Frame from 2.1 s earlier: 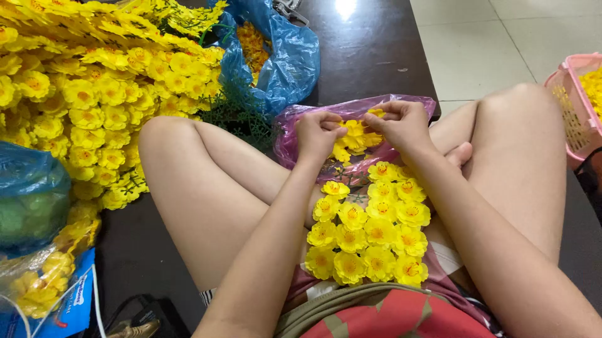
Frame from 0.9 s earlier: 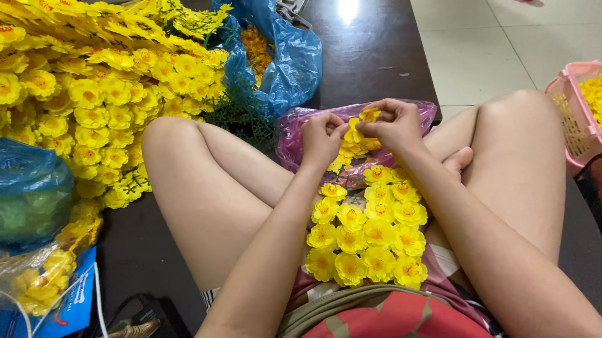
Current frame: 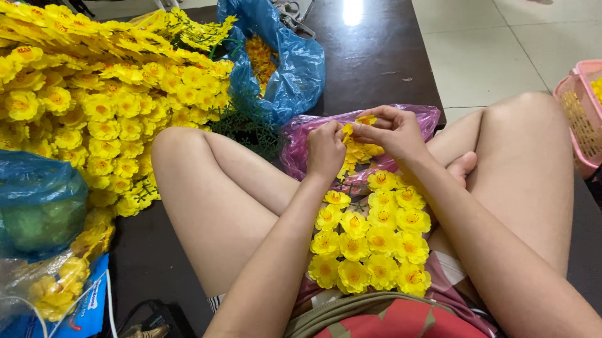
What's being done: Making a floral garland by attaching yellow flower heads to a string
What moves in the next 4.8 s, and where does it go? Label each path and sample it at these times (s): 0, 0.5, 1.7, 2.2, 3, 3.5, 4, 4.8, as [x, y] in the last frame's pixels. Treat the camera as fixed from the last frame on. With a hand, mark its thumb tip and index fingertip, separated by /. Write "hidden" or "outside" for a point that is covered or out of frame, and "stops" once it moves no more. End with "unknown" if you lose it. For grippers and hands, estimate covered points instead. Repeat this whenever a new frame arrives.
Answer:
yellow flower head: [367, 120] [377, 126] [375, 125] [378, 124] [354, 133] stops
yellow petal layer: [347, 131] [347, 130] [360, 132] [352, 128] [340, 135] [347, 134] [347, 140] hidden
left hand: [343, 130]/[347, 136] [343, 129]/[350, 134] [353, 137]/[358, 132] [339, 125]/[340, 126] [345, 132]/[339, 128] [346, 128]/[346, 122] [346, 131]/[347, 124] [346, 131]/[351, 124]
right hand: [353, 129]/[360, 116] [366, 130]/[371, 127] [359, 138]/[370, 120] [360, 142]/[375, 120] [342, 138]/[340, 127] [349, 139]/[354, 130] [350, 142]/[354, 135] [347, 143]/[353, 135]

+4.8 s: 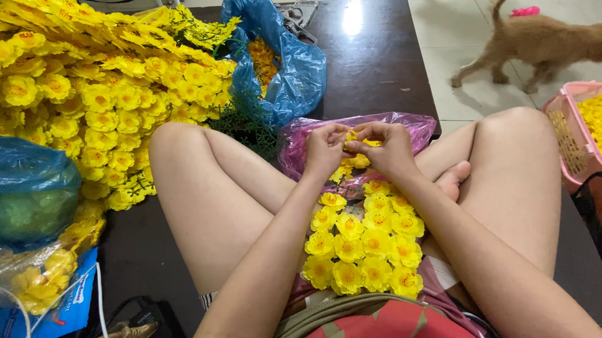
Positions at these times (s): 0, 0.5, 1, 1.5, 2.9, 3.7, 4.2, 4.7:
yellow flower head: [354, 139] [355, 138] [357, 135] [360, 135] [390, 124] [380, 127] [376, 130] [383, 129]
left hand: [346, 135]/[352, 128] [349, 133]/[352, 128] [349, 133]/[353, 127] [353, 133]/[356, 128] [322, 139]/[322, 134] [353, 151]/[355, 145] [355, 143]/[351, 135] [358, 139]/[351, 128]
right hand: [347, 146]/[353, 139] [348, 146]/[354, 138] [351, 143]/[358, 137] [351, 138]/[363, 123] [382, 121]/[382, 118] [367, 129]/[376, 117] [363, 145]/[375, 121] [364, 146]/[377, 122]

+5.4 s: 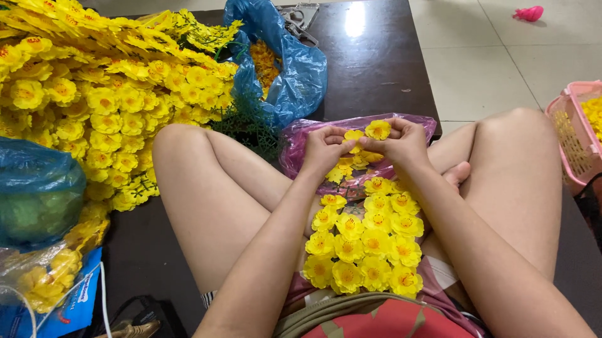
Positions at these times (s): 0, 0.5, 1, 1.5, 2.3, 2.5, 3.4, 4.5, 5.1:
left hand: [353, 140]/[346, 130] [356, 142]/[348, 130] [354, 144]/[360, 140] [359, 138]/[351, 141] [359, 136]/[355, 137] [359, 137]/[356, 137] [359, 138]/[357, 139] stops
right hand: [359, 141]/[372, 126] [358, 144]/[373, 128] [363, 144]/[378, 128] [360, 131]/[372, 125] [369, 128]/[378, 124] [370, 128]/[377, 125] [370, 128]/[379, 125] [360, 144]/[376, 128] [360, 145]/[371, 127]

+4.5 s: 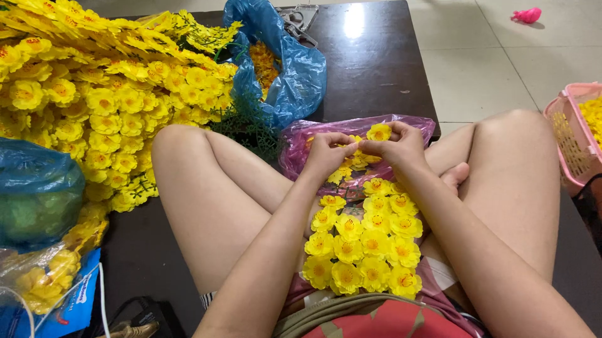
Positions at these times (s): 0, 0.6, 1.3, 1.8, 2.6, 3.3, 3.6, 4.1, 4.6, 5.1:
yellow petal layer: [356, 141] [356, 142] [356, 143] [358, 142] [357, 141] [357, 141] [357, 141] [359, 142] [346, 129] [357, 137]
left hand: [356, 144]/[356, 141] [358, 148]/[358, 142] [358, 149]/[359, 145] [358, 149]/[359, 145] [358, 141]/[356, 141] [355, 141]/[354, 141] [354, 145]/[353, 142] [357, 147]/[356, 145] [339, 127]/[341, 125] [350, 136]/[351, 136]
right hand: [359, 145]/[375, 128] [359, 146]/[371, 127] [360, 145]/[368, 134] [364, 142]/[370, 134] [359, 142]/[370, 133] [358, 143]/[370, 132] [358, 146]/[368, 130] [363, 148]/[373, 133] [382, 146]/[389, 128] [358, 127]/[373, 120]

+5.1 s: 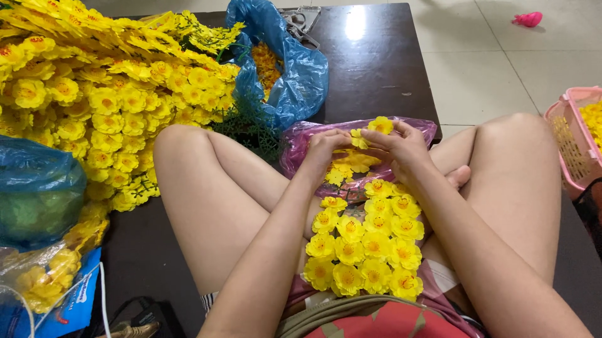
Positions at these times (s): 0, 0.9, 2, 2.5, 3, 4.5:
yellow flower head: [381, 126] [385, 125] [357, 140] [355, 142] [355, 141] [362, 134]
right hand: [360, 129]/[375, 122] [366, 129]/[380, 119] [353, 145]/[358, 137] [352, 145]/[361, 136] [358, 142]/[365, 138] [355, 136]/[367, 120]

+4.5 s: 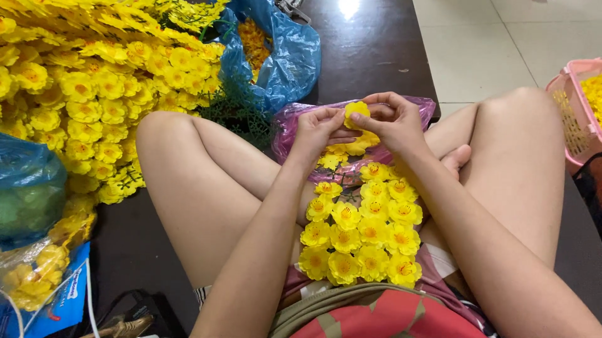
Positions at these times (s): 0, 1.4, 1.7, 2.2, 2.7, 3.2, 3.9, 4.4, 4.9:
yellow flower garland: [361, 229] [355, 210] [354, 187] [354, 194] [353, 186] stops
yellow flower head: [357, 115] [351, 142] [348, 151] [349, 154] [353, 153] [351, 155] [352, 154] stops
left hand: [344, 111]/[349, 113] [358, 183]/[351, 168] [341, 156]/[330, 152] [339, 168]/[332, 169] [348, 154]/[343, 145] [342, 155]/[341, 144] [344, 152]/[342, 140] [343, 150]/[341, 142] [341, 152]/[338, 145]
right hand: [349, 117]/[362, 99] [355, 145]/[357, 134] [345, 157]/[352, 148] [345, 158]/[352, 151] [353, 155]/[362, 153] stops

